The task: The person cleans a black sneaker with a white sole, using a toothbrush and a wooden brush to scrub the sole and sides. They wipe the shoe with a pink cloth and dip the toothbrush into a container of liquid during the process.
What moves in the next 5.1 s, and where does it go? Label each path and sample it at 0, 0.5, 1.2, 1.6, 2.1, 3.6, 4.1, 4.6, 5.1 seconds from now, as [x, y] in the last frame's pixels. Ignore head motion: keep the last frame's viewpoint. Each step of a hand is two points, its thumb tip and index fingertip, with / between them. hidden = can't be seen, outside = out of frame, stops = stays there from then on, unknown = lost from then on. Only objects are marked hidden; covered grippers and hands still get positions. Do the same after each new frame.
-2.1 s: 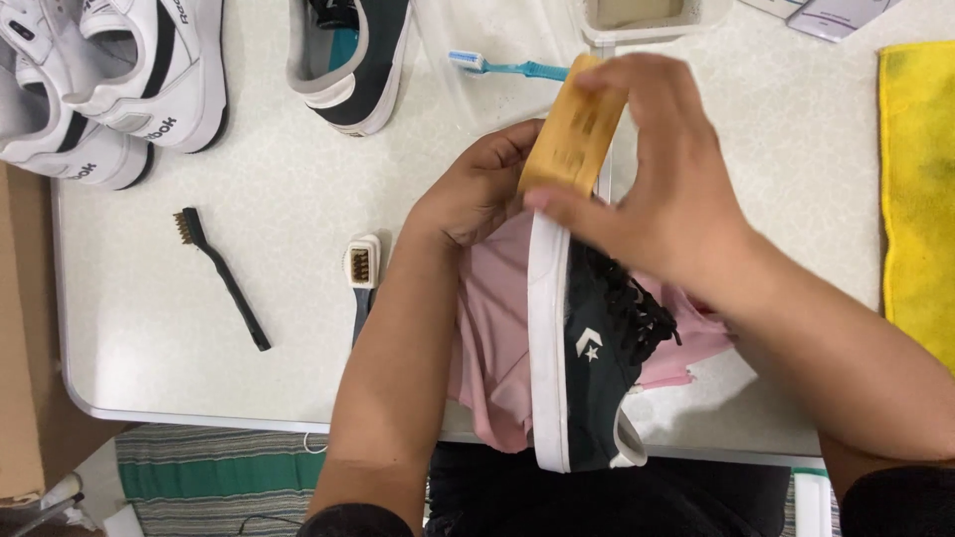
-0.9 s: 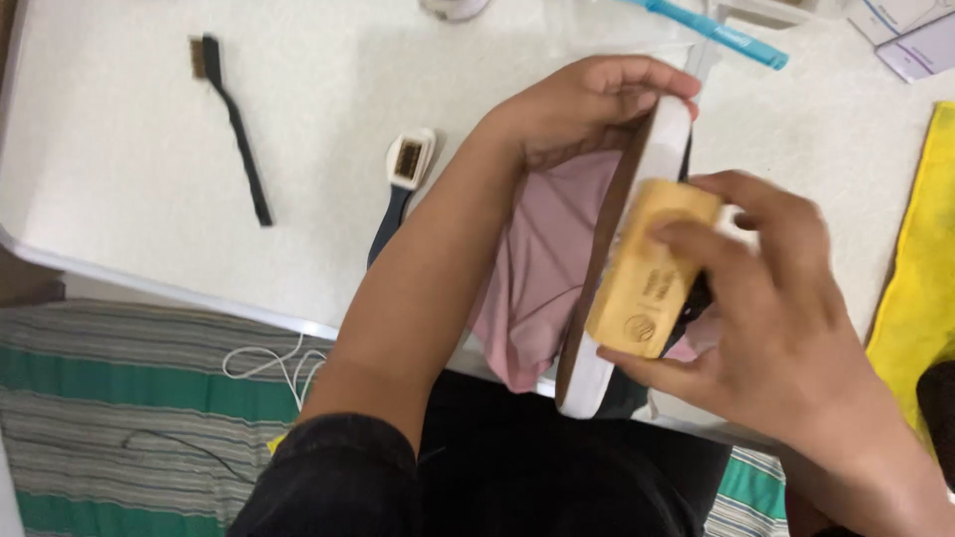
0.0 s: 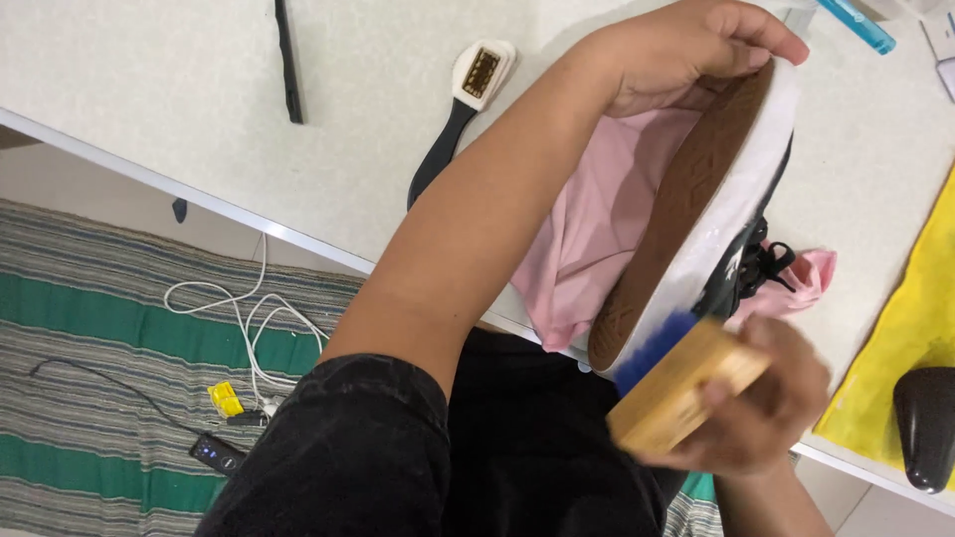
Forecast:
black sneaker with white sole: [704, 221] [702, 236] [695, 243] [694, 240] [696, 239] [709, 254] [706, 243] [689, 230] [657, 227]
wooden block brush: [686, 388] [946, 43] outside outside stops
blue toothbrush: [848, 18] [848, 18] [848, 18] outside [869, 5] outside stops
pink cloth: [604, 227] [604, 227] [604, 227] [604, 227] [604, 227] [624, 232] [618, 222] [598, 210] [600, 215]
left hand: [763, 63]/[802, 61] [767, 64]/[802, 62] [761, 64]/[797, 61] [764, 60]/[800, 62] [768, 62]/[802, 63] [786, 59]/[806, 72] [775, 61]/[793, 73] [811, 53]/[823, 81] [768, 57]/[784, 74]
right hand: [635, 435]/[713, 379] [842, 126]/outside outside outside [893, 43]/[857, 6] [882, 97]/[881, 96] [765, 174]/[781, 182] [839, 177]/[829, 184] [733, 216]/[725, 204]

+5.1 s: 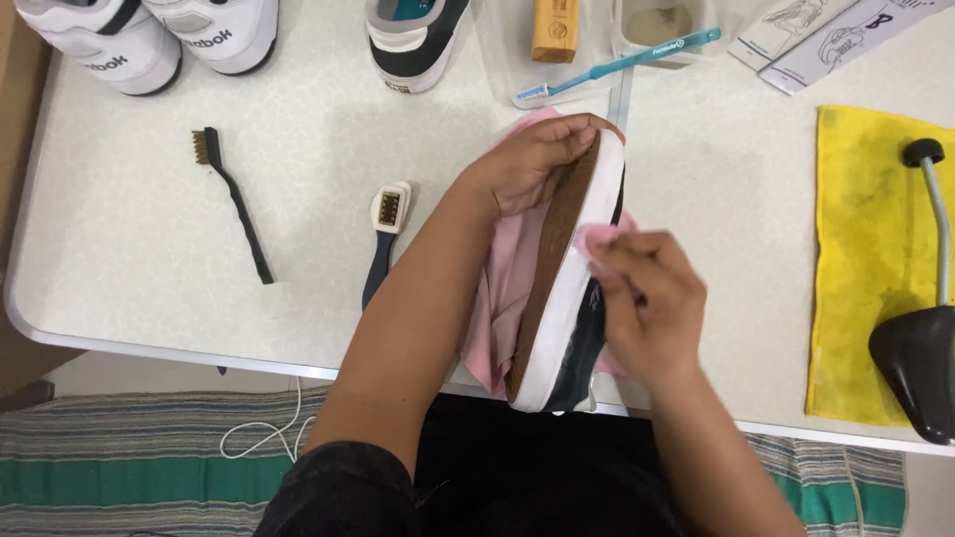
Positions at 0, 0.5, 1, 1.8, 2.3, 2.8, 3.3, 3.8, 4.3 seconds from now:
black sneaker with white sole: [570, 276] [574, 275] [566, 267] [570, 266] [572, 262] [613, 241] [617, 257] [716, 258] [710, 261]
pink cloth: [512, 283] [514, 283] [513, 270] [512, 275] [513, 280] [631, 316] stops
left hand: [591, 133]/[614, 137] [594, 132]/[618, 140] [599, 135]/[623, 145] [598, 133]/[617, 144] [594, 130]/[614, 139] [576, 104]/[601, 98] [581, 138]/[614, 120] [586, 216]/[596, 153] [586, 337]/[563, 295]
right hand: [598, 258]/[587, 252] [622, 279]/[625, 254] [578, 378]/[555, 383] [610, 410]/[594, 401] [602, 432]/[582, 436] [591, 411]/[593, 418] [677, 325]/[669, 311] [726, 348]/[735, 325] [733, 339]/[736, 329]

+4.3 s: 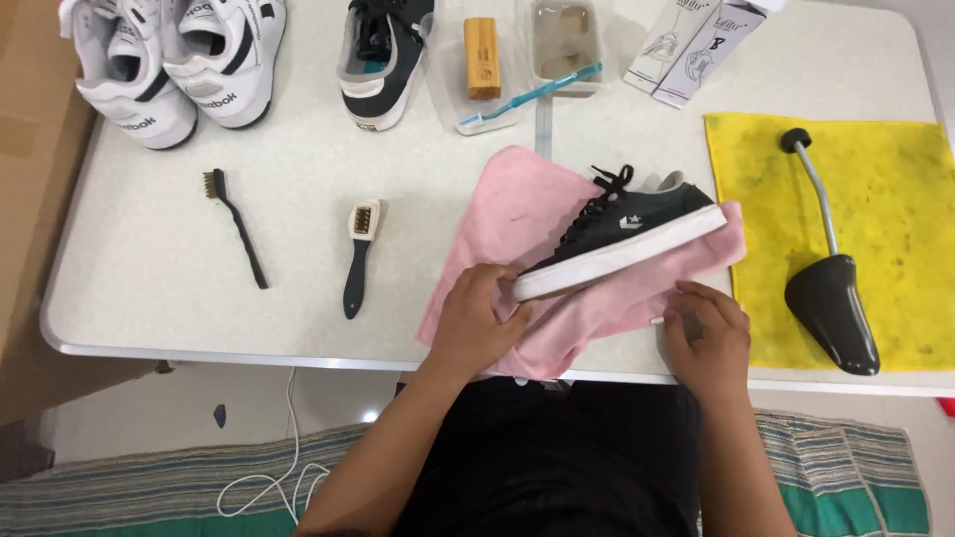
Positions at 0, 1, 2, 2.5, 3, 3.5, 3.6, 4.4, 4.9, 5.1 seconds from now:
blue toothbrush: [530, 95] [530, 95] [530, 95] [530, 95] [530, 95] [530, 95] [530, 95] [552, 139] [674, 307] [691, 298]
left hand: [538, 311]/[515, 278] [510, 319]/[498, 265] [497, 294]/[497, 268] [473, 288]/[484, 251] [435, 273]/[434, 250] [455, 265]/[459, 240] [501, 211]/[509, 187] [563, 159]/[579, 141] [686, 331]/[690, 326] [680, 345]/[705, 324]
right hand: [673, 311]/[673, 301] [708, 312]/[708, 300] [693, 301]/[698, 285] [693, 296]/[702, 287] [701, 310]/[696, 293] [691, 305]/[695, 283] [690, 304]/[694, 283] [691, 307]/[696, 287] [707, 380]/[682, 351] [704, 367]/[684, 341]

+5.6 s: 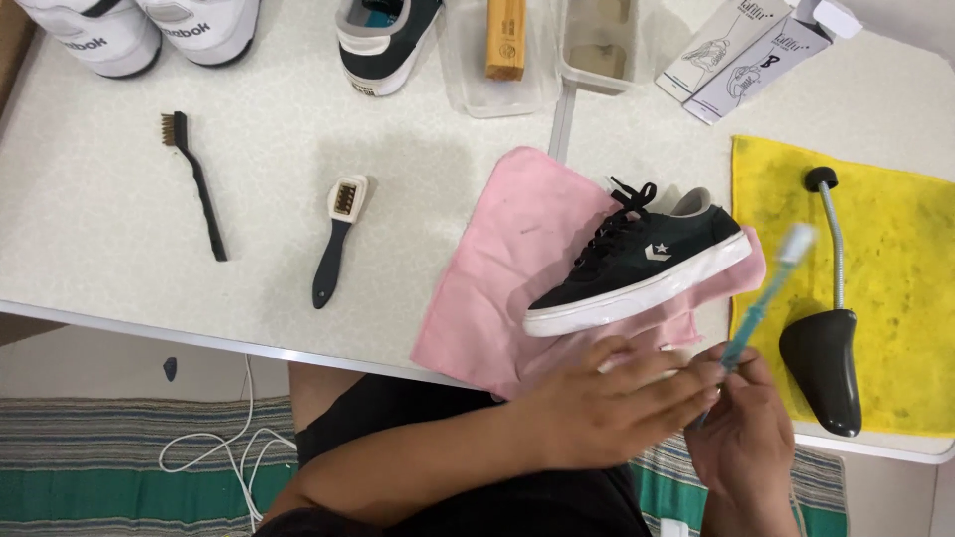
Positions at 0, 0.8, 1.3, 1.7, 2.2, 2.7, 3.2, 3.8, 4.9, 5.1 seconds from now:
black sneaker with white sole: [642, 265] [648, 254] [572, 233] stops
blue toothbrush: [746, 328] [778, 313] [642, 321] [640, 306] [638, 311] [680, 296] [636, 341] [601, 379] [679, 283] [689, 254]
left hand: [673, 409]/[708, 383] [573, 332]/[567, 288] [537, 330]/[507, 312] [524, 338]/[507, 298] [525, 335]/[506, 298] [533, 339]/[509, 301] [531, 344]/[507, 296] [528, 340]/[508, 296] [522, 335]/[510, 289] [519, 337]/[510, 292]
right hand: [727, 378]/[718, 359] [732, 366]/[740, 344] [669, 318]/[655, 332] [664, 305]/[674, 330] [666, 307]/[693, 335] [697, 306]/[714, 341] [664, 342]/[677, 358] [646, 367]/[650, 371] [697, 294]/[700, 311] [708, 272]/[703, 291]

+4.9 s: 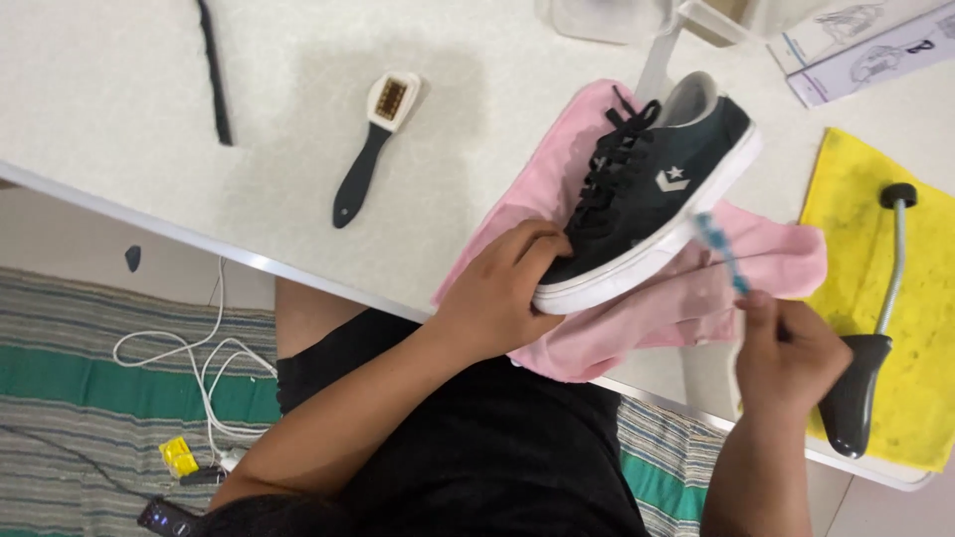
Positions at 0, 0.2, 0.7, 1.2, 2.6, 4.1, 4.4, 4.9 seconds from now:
blue toothbrush: [739, 280] [751, 251] [812, 192] [784, 199] [669, 11] [714, 260] [706, 303] [706, 303]
right hand: [754, 295]/[747, 312] [765, 274]/[752, 292] [830, 203]/[794, 236] [797, 213]/[782, 235] [700, 30]/[685, 4] [763, 264]/[748, 253] [740, 312]/[744, 302] [732, 309]/[743, 306]

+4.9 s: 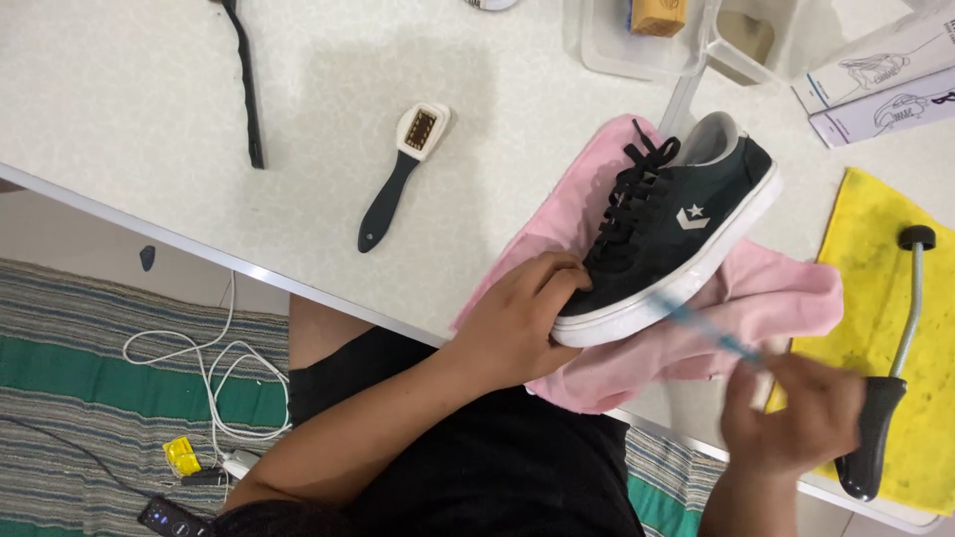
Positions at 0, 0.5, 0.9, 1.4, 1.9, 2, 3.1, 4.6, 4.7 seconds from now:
blue toothbrush: [728, 342] [774, 326] [731, 325] [768, 287] [768, 274] [781, 264] [789, 263] [672, 368] [740, 362]
right hand: [755, 350]/[766, 348] [784, 344]/[793, 353] [756, 329]/[760, 329] [772, 308]/[774, 314] [773, 296]/[777, 289] [787, 289]/[793, 281] [787, 297]/[788, 294] [712, 370]/[738, 373] [760, 370]/[786, 367]

